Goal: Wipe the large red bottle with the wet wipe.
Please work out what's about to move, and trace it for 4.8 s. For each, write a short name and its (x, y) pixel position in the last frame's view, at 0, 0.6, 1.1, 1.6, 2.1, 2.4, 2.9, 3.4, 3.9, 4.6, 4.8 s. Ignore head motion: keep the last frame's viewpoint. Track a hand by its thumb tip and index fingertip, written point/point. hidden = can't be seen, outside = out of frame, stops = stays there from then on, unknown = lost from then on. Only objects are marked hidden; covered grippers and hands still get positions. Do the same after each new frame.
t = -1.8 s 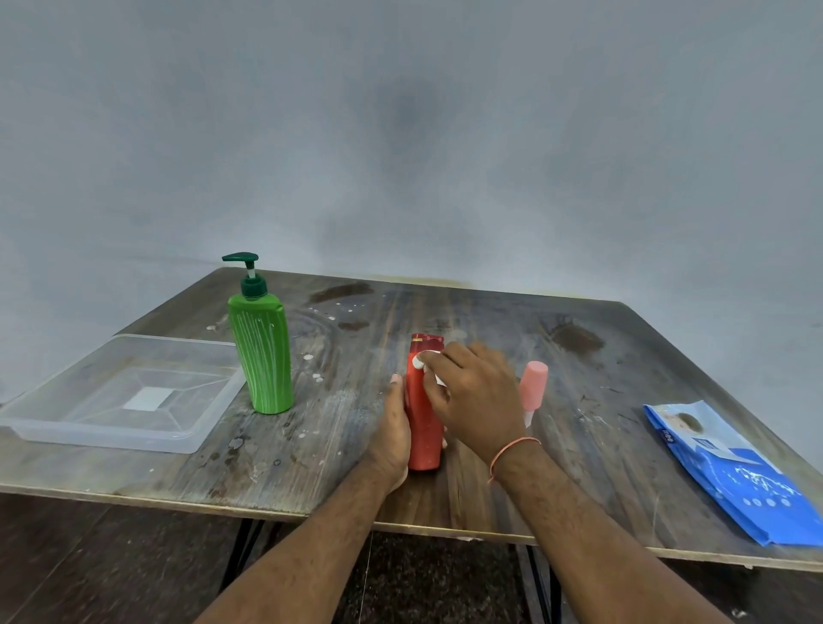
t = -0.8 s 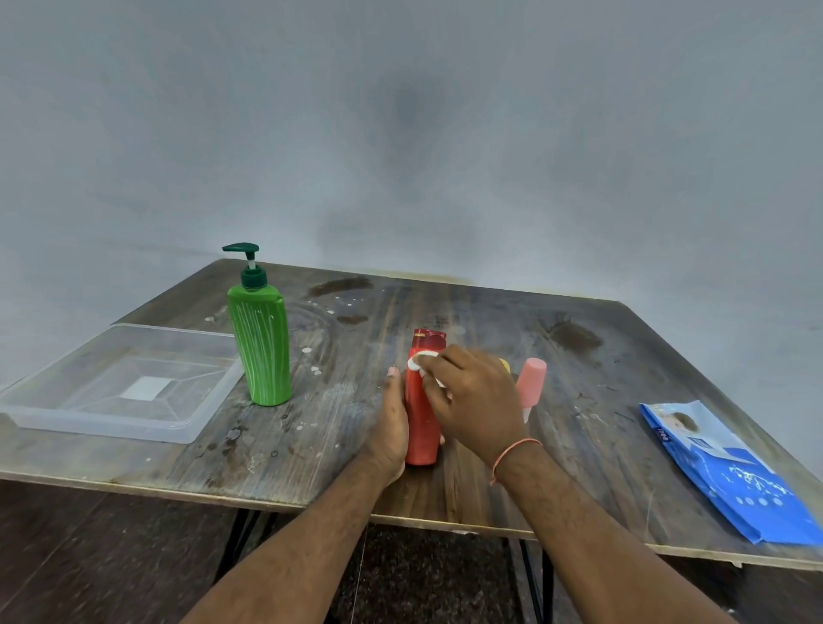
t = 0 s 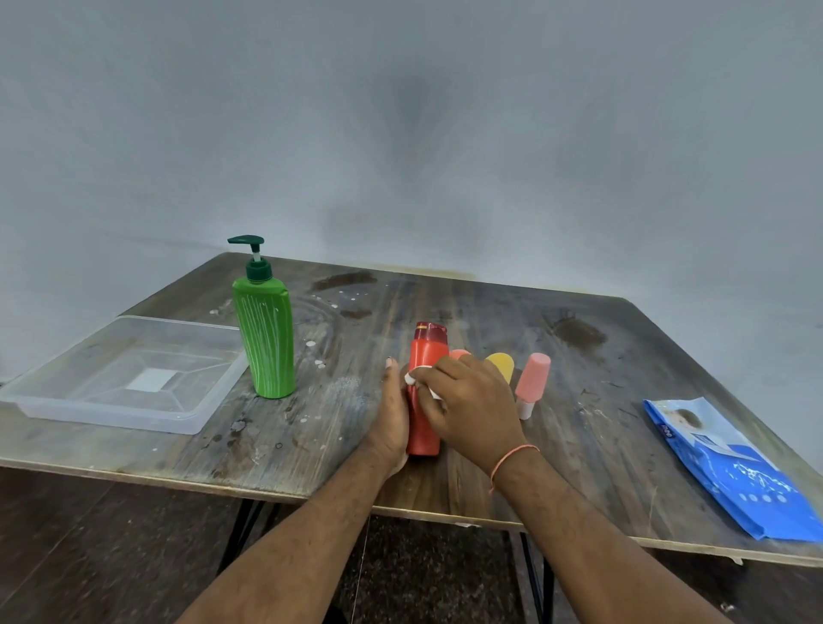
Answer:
white wet wipe: (413, 376) (413, 381) (411, 393) (409, 403) (413, 406) (416, 429) (418, 433) (422, 425) (427, 414) (438, 380) (433, 404)
right hand: (422, 382)/(420, 376) (423, 390)/(418, 380) (421, 404)/(416, 392) (416, 415)/(411, 406) (424, 418)/(416, 406) (427, 436)/(419, 425) (430, 440)/(420, 428) (435, 432)/(423, 422) (438, 423)/(428, 412) (449, 387)/(443, 376) (444, 414)/(437, 403)

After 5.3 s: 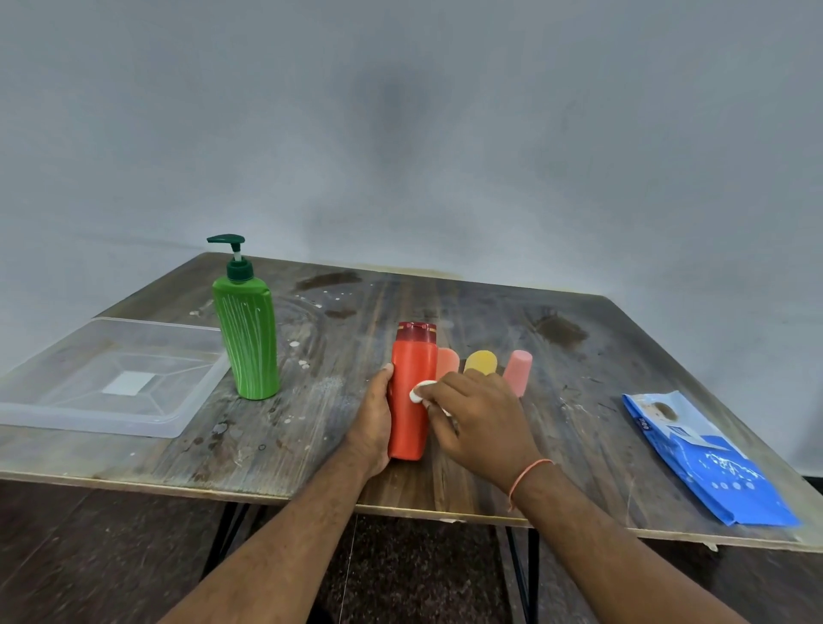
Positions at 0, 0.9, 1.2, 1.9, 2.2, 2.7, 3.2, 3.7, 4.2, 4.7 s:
white wet wipe: (419, 392) (425, 356) (416, 389) (423, 350) (408, 395) (407, 396) (410, 399) (413, 409) (405, 429) (401, 442)
left hand: (391, 366)/(428, 379) (397, 368)/(433, 382) (391, 370)/(434, 381) (395, 366)/(441, 391) (393, 365)/(442, 378) (385, 361)/(443, 379) (385, 362)/(439, 373) (404, 364)/(431, 387) (391, 361)/(430, 395) (383, 360)/(425, 390)
right hand: (431, 401)/(422, 391) (436, 369)/(429, 356) (429, 396)/(422, 387) (437, 359)/(431, 348) (422, 404)/(415, 397) (418, 407)/(411, 402) (421, 411)/(412, 404) (419, 427)/(413, 421) (413, 445)/(403, 440) (415, 453)/(405, 444)

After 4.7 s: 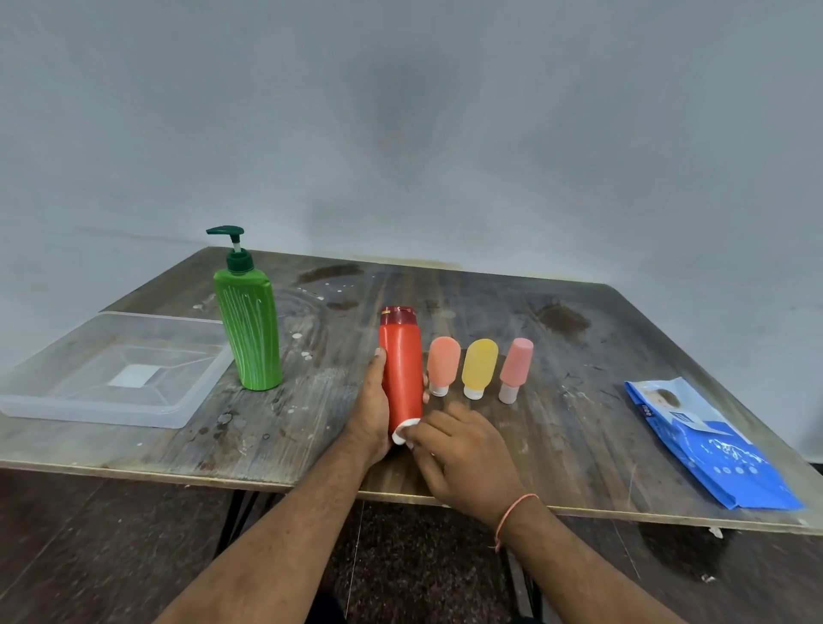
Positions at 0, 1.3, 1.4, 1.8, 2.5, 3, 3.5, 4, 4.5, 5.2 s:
large red bottle: (403, 372) (379, 363) (384, 366) (381, 370) (402, 373) (404, 371) (407, 372) (408, 372) (406, 372) (398, 372)
white wet wipe: (403, 430) (420, 420) (421, 420) (420, 422) (421, 429) (415, 429) (423, 430) (412, 410) (414, 432) (417, 435)
left hand: (384, 350)/(426, 379) (345, 355)/(385, 348) (354, 356)/(386, 352) (360, 356)/(396, 356) (382, 354)/(421, 366) (386, 353)/(424, 365) (392, 352)/(427, 366) (396, 352)/(425, 368) (391, 353)/(429, 371) (378, 353)/(424, 372)
right hand: (417, 440)/(406, 432) (431, 431)/(419, 414) (432, 430)/(419, 412) (428, 432)/(417, 412) (417, 424)/(409, 418) (412, 429)/(405, 419) (418, 424)/(412, 418) (420, 414)/(413, 401) (413, 430)/(404, 421) (415, 433)/(407, 424)

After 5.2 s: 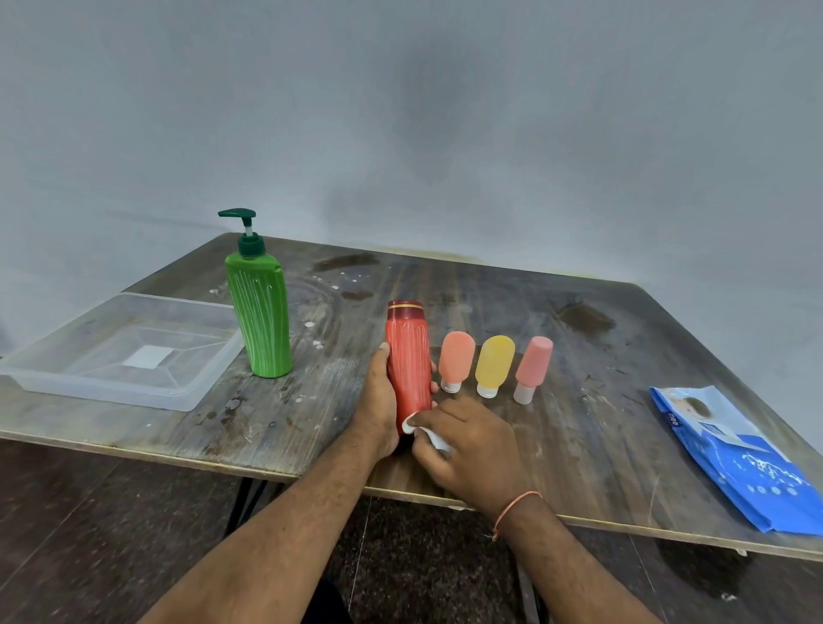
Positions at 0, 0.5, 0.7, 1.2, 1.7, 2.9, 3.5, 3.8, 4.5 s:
white wet wipe: (426, 432) (439, 426) (433, 426) (444, 422) (437, 419) (444, 411) (442, 419) stops
right hand: (423, 430)/(415, 420) (433, 421)/(427, 413) (430, 424)/(424, 413) (435, 418)/(432, 408) (434, 416)/(427, 403) (442, 406)/(435, 393) (439, 412)/(431, 404) (433, 414)/(425, 407) (438, 409)/(430, 404)

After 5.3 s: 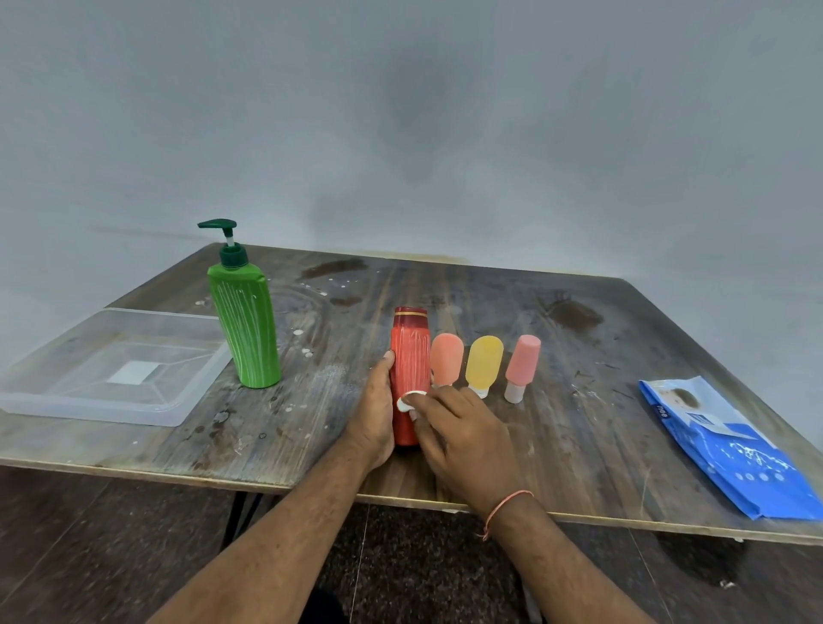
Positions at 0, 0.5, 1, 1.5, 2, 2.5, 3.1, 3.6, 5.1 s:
white wet wipe: (409, 401) (406, 410) (411, 400) (424, 410) (421, 403) (438, 408) (435, 403) (443, 396) (441, 397)
right hand: (421, 413)/(412, 398) (423, 415)/(412, 402) (425, 412)/(415, 395) (433, 409)/(425, 401) (433, 407)/(424, 394) (439, 406)/(430, 396) (440, 405)/(432, 392) (443, 402)/(442, 385) (446, 399)/(439, 388)

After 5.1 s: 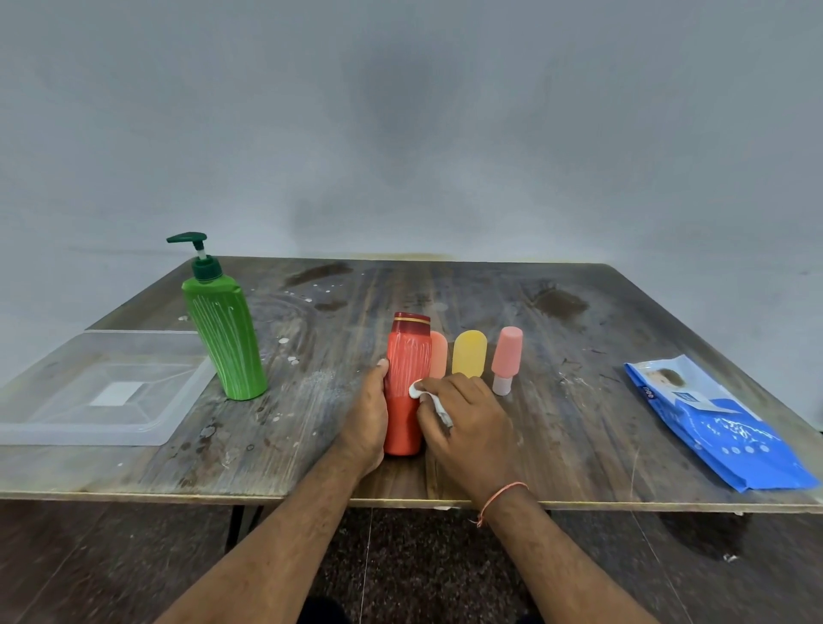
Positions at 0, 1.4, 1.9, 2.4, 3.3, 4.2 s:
left hand: (384, 363)/(419, 371) (392, 370)/(431, 379) (388, 360)/(433, 373) (392, 364)/(434, 367) (400, 364)/(436, 371) (390, 362)/(430, 375)

